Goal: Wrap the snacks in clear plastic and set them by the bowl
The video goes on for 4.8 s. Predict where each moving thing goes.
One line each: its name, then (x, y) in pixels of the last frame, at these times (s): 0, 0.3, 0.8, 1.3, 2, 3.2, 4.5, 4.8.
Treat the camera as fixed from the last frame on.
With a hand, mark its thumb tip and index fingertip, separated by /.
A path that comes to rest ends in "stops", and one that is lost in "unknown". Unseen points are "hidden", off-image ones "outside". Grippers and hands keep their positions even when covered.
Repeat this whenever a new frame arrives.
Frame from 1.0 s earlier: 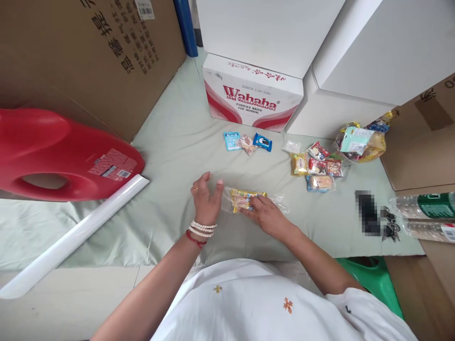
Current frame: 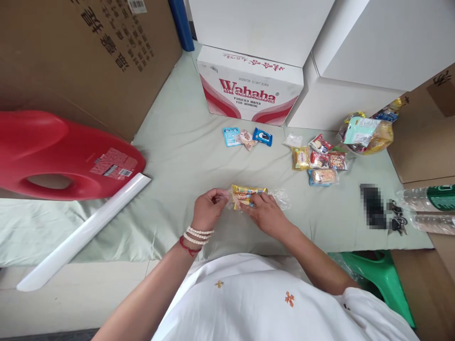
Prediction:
yellow snack sticks in clear wrap: (249, 196) (251, 194) (254, 197) (246, 192) (247, 196) (304, 136) stops
small clear plastic cover: (293, 140) (293, 140) (293, 140) (293, 140) (293, 140) (293, 140) (281, 198) (299, 202)
left hand: (232, 195)/(227, 193) (248, 199)/(252, 194) (251, 206)/(254, 193) (249, 207)/(253, 196) (243, 199)/(243, 198) (210, 230)/(211, 224) (211, 175)/(211, 174) (190, 116)/(180, 101)
right hand: (250, 212)/(237, 204) (253, 217)/(243, 207) (276, 203)/(278, 199) (253, 195)/(250, 196) (251, 207)/(248, 196) (310, 139)/(311, 137) (286, 204)/(279, 201) (302, 211)/(295, 207)

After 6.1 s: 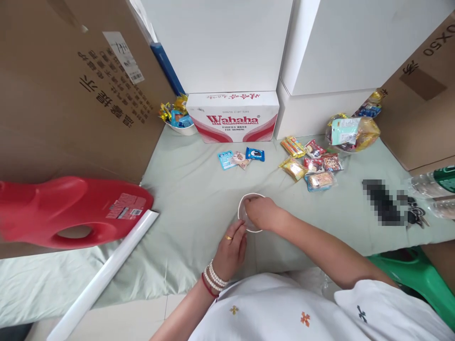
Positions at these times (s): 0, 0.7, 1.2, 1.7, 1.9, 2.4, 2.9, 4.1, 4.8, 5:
small clear plastic cover: (288, 217) (288, 205) (288, 197) hidden hidden hidden hidden hidden hidden hidden
white paper cup with blue print: (252, 212) (252, 206) (240, 206) (290, 198) (302, 200) (300, 203) (306, 207) (272, 222) stops
white wad of plastic covers: (249, 212) (281, 166) (271, 143) stops
white square bowl: (183, 127) (183, 127) (183, 127) (183, 127) (182, 124) (179, 152) (229, 169) (230, 186) (259, 169) (279, 174)
bunch of blue and yellow snack packets: (176, 113) (176, 113) (176, 113) (176, 113) (175, 111) (172, 141) (214, 157) (225, 157) stops
wrapped yellow cake packet: (294, 169) (294, 169) (294, 169) (294, 169) (294, 169) (294, 169) (294, 169) (294, 169) (297, 164) (313, 149)
left hand: (241, 235)/(249, 225) (241, 226)/(250, 221) (230, 228)/(240, 224) (187, 145)/(190, 142) (188, 135)/(184, 126) (189, 164)/(190, 165) (213, 179)/(210, 181) (206, 212)/(203, 211) (249, 197)/(248, 197) (268, 193)/(265, 196)
right hand: (253, 215)/(247, 208) (273, 172)/(277, 157) (269, 195)/(264, 180) (297, 218)/(293, 215) (308, 222)/(306, 220) (306, 224)/(302, 220) (309, 228)/(306, 225) (295, 214)/(286, 203) (299, 169)/(301, 165) (308, 159)/(309, 156)

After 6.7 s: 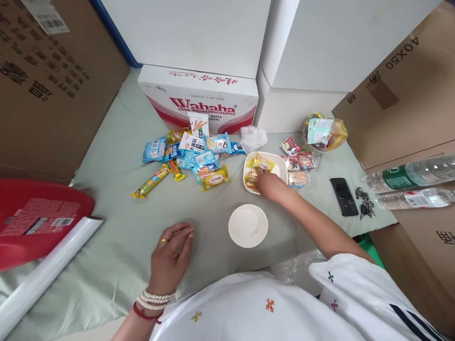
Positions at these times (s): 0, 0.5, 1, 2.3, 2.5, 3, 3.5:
wrapped blue cracker packet: (298, 178) (296, 180) (297, 185) (266, 187) stops
wrapped red and white snack packet: (291, 163) (291, 163) (291, 163) (291, 163) (291, 165) (300, 171) (251, 177)
left hand: (189, 235)/(194, 231) (185, 227)/(189, 223) (193, 223)/(196, 221) (196, 230)/(202, 226) stops
right hand: (258, 186)/(257, 174) (297, 172)/(292, 167) (295, 183)/(296, 181) (295, 158)/(290, 150) (288, 165)/(288, 162) (299, 168)/(298, 166) (250, 177)/(250, 166)

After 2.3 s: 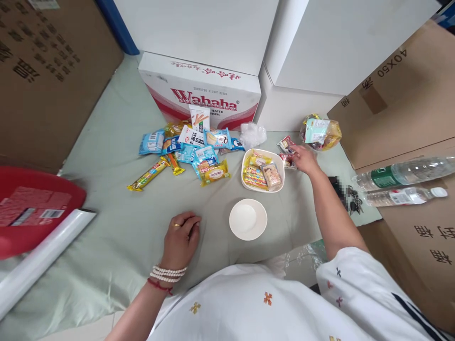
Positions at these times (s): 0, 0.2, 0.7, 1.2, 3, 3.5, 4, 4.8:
wrapped red and white snack packet: (287, 160) (289, 163) (299, 168) (251, 173) (249, 174) (249, 174) (249, 174) hidden
wrapped red snack packet: (287, 145) (287, 145) (287, 145) (287, 145) (285, 146) (277, 170) (265, 179) (269, 173)
left hand: (195, 224)/(200, 220) (195, 223)/(201, 220) (196, 222)/(201, 219) (196, 223)/(201, 220) (196, 222)/(200, 219) (197, 222)/(201, 220) (202, 203)/(206, 200) (265, 174)/(269, 165)
right hand: (293, 156)/(288, 149) (286, 163)/(285, 160) (298, 166)/(296, 164) (249, 173)/(250, 162) (278, 142)/(280, 145) (284, 171)/(283, 162) (271, 178)/(267, 174) (307, 155)/(309, 148)

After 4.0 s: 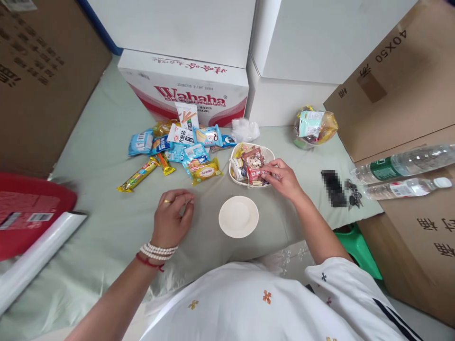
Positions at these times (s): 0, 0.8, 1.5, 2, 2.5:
bowl of green and yellow snack bags: (315, 127) (317, 126) (339, 131) (336, 110) (335, 97)
left hand: (191, 200)/(196, 198) (257, 169)/(262, 160) (256, 170)/(261, 160) (254, 171)/(262, 159) (252, 171)/(263, 157)
right hand: (263, 173)/(260, 169) (303, 148)/(305, 141) (326, 145)/(327, 146) (326, 126)/(328, 123) (320, 113)/(324, 106)

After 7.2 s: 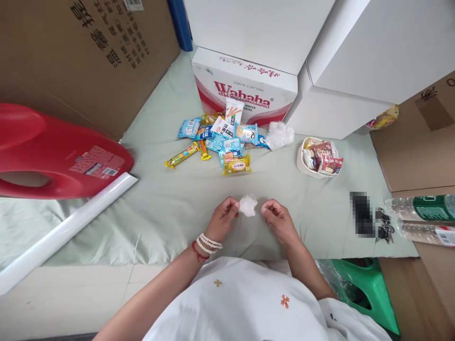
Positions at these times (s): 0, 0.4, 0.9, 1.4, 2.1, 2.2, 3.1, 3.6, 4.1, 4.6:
small clear plastic cover: (247, 206) (251, 210) (252, 203) (259, 206) (252, 207) (246, 216) (266, 200) (258, 199) (251, 211) (252, 208)
left hand: (241, 202)/(237, 211) (242, 204)/(236, 210) (242, 203)/(237, 208) (230, 213)/(225, 222) (255, 215)/(251, 218) (251, 213)/(246, 218) (246, 211)/(247, 197) (247, 220)/(249, 221) (243, 207)/(238, 210) (240, 210)/(235, 211)
right hand: (262, 208)/(263, 212) (260, 206)/(260, 209) (266, 211)/(262, 210) (271, 205)/(271, 205) (263, 215)/(259, 209) (251, 220)/(251, 215) (276, 200)/(277, 199) (281, 194)/(281, 189) (263, 206)/(262, 210) (269, 209)/(269, 212)

